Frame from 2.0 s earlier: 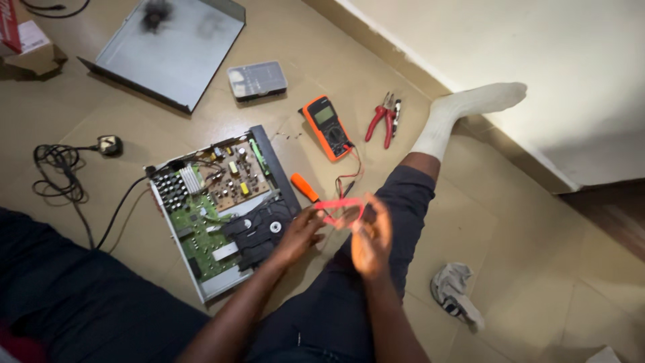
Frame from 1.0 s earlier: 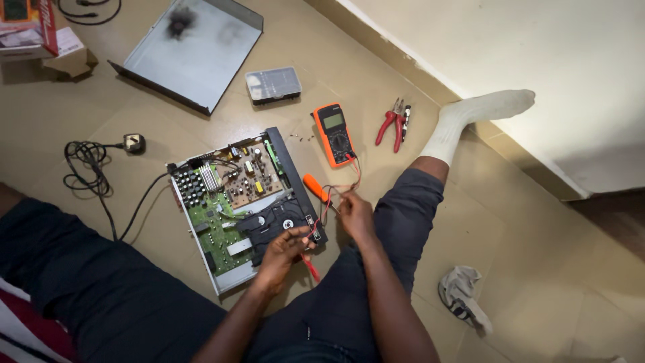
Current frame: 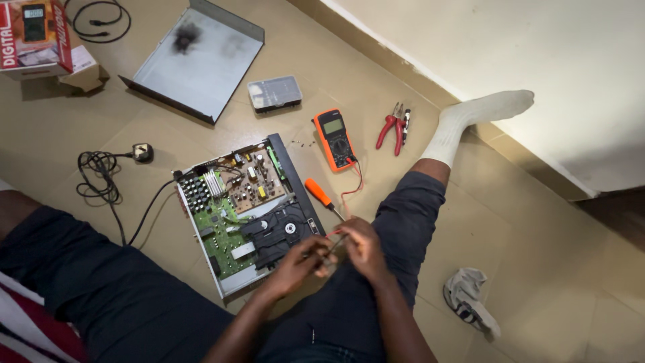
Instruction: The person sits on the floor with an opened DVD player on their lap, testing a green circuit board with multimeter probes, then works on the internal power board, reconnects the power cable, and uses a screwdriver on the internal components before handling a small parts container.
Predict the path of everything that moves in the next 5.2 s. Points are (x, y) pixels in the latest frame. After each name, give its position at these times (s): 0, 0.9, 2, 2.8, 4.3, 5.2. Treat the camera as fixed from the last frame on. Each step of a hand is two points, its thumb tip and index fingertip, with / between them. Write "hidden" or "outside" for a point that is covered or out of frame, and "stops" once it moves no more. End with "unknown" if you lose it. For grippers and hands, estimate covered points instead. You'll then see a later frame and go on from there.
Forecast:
red and black multimeter probe leads: (336, 240) (372, 191) (352, 198) stops
screwdriver bit case with clear lid: (274, 94) (274, 94) (277, 109) (313, 145) (291, 249) (281, 241)
left hand: (321, 254)/(330, 248) (344, 253)/(343, 237) (272, 136)/(253, 96) (298, 176)/(287, 130) (276, 232)/(275, 217) (250, 226)/(271, 229)
right hand: (343, 237)/(337, 226) (395, 172)/(392, 162) (403, 176)/(405, 173) (369, 191)/(370, 171) (317, 273)/(325, 223) (315, 264)/(323, 222)

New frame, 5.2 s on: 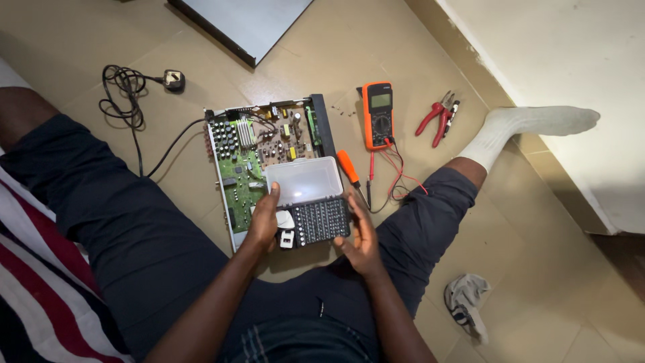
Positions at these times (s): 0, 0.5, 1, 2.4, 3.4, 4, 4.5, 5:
screwdriver bit case with clear lid: (308, 207) (300, 200) (299, 197) (304, 198) stops
left hand: (273, 184)/(292, 191) (269, 182)/(289, 189) (267, 183)/(288, 187) (263, 182)/(279, 184) (268, 182)/(287, 190) (275, 187)/(291, 190) (277, 185)/(293, 194) (273, 184)/(287, 199)
right hand: (334, 236)/(352, 197) (310, 231)/(312, 222) (309, 222)/(312, 217) (345, 229)/(347, 207) (346, 227)/(347, 210) (326, 224)/(330, 219) stops

